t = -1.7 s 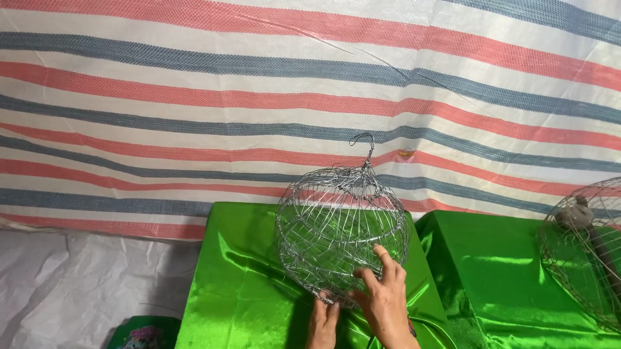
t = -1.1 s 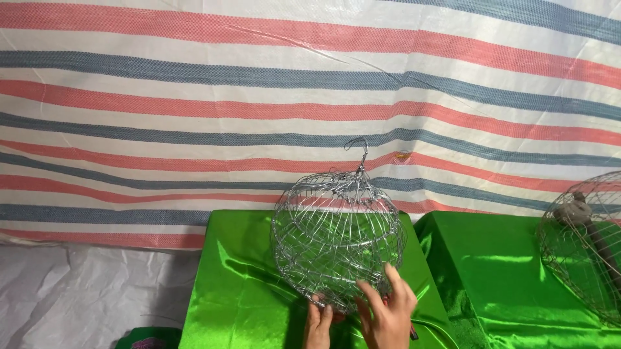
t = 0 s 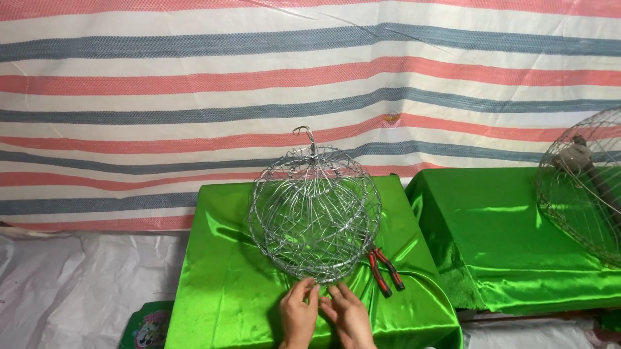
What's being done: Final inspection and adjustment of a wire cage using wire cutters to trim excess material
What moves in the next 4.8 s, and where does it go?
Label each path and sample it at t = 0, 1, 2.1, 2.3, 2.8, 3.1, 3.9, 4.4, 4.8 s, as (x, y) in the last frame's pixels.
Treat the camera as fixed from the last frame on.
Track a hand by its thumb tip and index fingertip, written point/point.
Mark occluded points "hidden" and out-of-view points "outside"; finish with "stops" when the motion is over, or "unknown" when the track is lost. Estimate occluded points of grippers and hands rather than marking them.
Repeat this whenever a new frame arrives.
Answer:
silver wire cage with hook: (314, 214) (317, 206) (324, 210) (320, 210) (327, 213) (323, 213) (320, 215) (317, 200) (315, 189)
left hand: (317, 290)/(312, 279) (318, 262)/(317, 256) (314, 266)/(317, 260) (312, 270)/(316, 262) (320, 275)/(321, 269) (317, 275)/(320, 271) (321, 274)/(326, 265) (324, 244)/(329, 233) (320, 223)/(326, 215)
right hand: (337, 294)/(340, 286) (331, 279)/(328, 276) (320, 292)/(317, 296) (322, 288)/(318, 294) (336, 307)/(335, 297) (322, 289)/(325, 276) (335, 290)/(339, 289) (337, 258)/(338, 237) (333, 239)/(332, 218)

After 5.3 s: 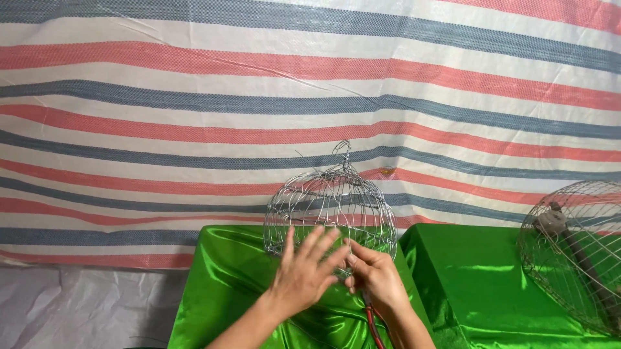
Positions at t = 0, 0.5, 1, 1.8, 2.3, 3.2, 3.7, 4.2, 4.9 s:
silver wire cage with hook: (330, 223) (333, 217) (327, 245) (322, 263) (318, 256) (321, 253) (316, 253) (314, 251) (310, 244)
left hand: (338, 274)/(347, 243) (346, 253)/(343, 256) (344, 216)/(352, 220) (359, 231)/(361, 231) (365, 211)/(364, 211) (344, 214)/(357, 207) (348, 240)/(360, 230) (357, 245)/(362, 225) (353, 224)/(358, 213)
right hand: (349, 257)/(343, 239) (358, 256)/(352, 257) (374, 215)/(376, 214) (367, 238)/(382, 240) (380, 214)/(383, 227) (349, 247)/(357, 260) (350, 261)/(346, 260) (355, 264)/(358, 257) (355, 247)/(360, 245)

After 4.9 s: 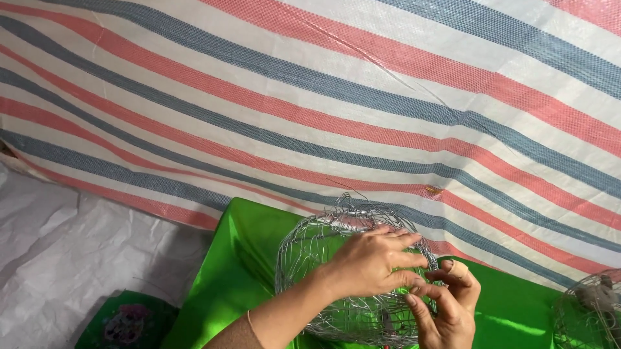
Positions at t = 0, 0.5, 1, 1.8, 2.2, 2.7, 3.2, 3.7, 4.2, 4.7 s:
silver wire cage with hook: (355, 277) (356, 282) (364, 288) (372, 289) (368, 287) (370, 285) (365, 287) (377, 301) (390, 308) (391, 309)
left hand: (421, 280)/(424, 263) (417, 295)/(419, 279) (418, 297)/(418, 280) (419, 294)/(407, 287) (414, 279)/(414, 251) (408, 272)/(412, 249) (396, 272)/(401, 259) (397, 298)/(405, 287) (391, 345)/(397, 342) (365, 342)/outside
right hand: (406, 297)/(411, 295) (411, 305)/(407, 296) (405, 322)/(418, 301) (407, 325)/(410, 311) (418, 309)/(420, 296) (407, 303)/(415, 288) (396, 313)/(414, 287) (393, 335)/(407, 317) outside outside

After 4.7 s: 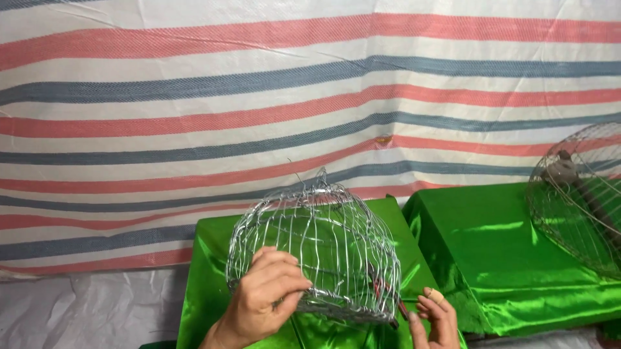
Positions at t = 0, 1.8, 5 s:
silver wire cage with hook: (314, 254) (316, 245) (324, 272)
red-handled wire cutters: (384, 292) (413, 284) outside
left hand: (300, 290)/(308, 291) (307, 204)/(317, 198) outside
right hand: (412, 319)/(421, 302) (406, 299)/(395, 274) outside

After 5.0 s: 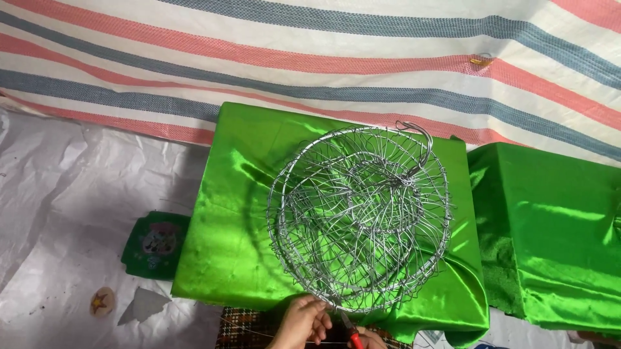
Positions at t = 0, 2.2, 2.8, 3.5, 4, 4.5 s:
silver wire cage with hook: (359, 219) (361, 221) (363, 215) (355, 210) (407, 155) (403, 206)
red-handled wire cutters: (353, 335) (350, 340) (350, 338) (349, 335) (380, 294) (407, 284)
left hand: (323, 307)/(328, 309) (319, 309)/(327, 315) (316, 300)/(328, 305) (328, 293)/(326, 291) (418, 137)/(401, 135) (453, 117)/(421, 142)
right hand: (353, 344)/(345, 331) (352, 348)/(346, 335) (356, 344)/(347, 333) (354, 344)/(347, 328) (378, 313)/(380, 293) (408, 297)/(413, 276)

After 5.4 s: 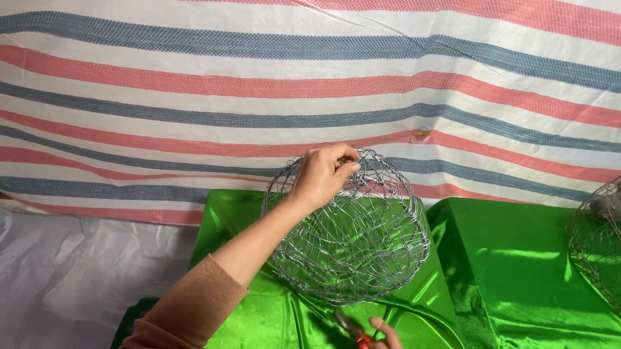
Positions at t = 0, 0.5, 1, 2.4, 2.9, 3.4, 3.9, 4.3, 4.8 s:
red-handled wire cutters: (359, 336) (351, 338) (345, 339) (328, 315) stops
left hand: (355, 163)/(359, 159) (348, 181)/(363, 162) (354, 190)/(368, 175) (352, 179)/(360, 157) (357, 177)/(376, 149) (361, 161)/(373, 159) (362, 164)/(370, 164) (366, 168)/(373, 162) (356, 174)/(365, 169)

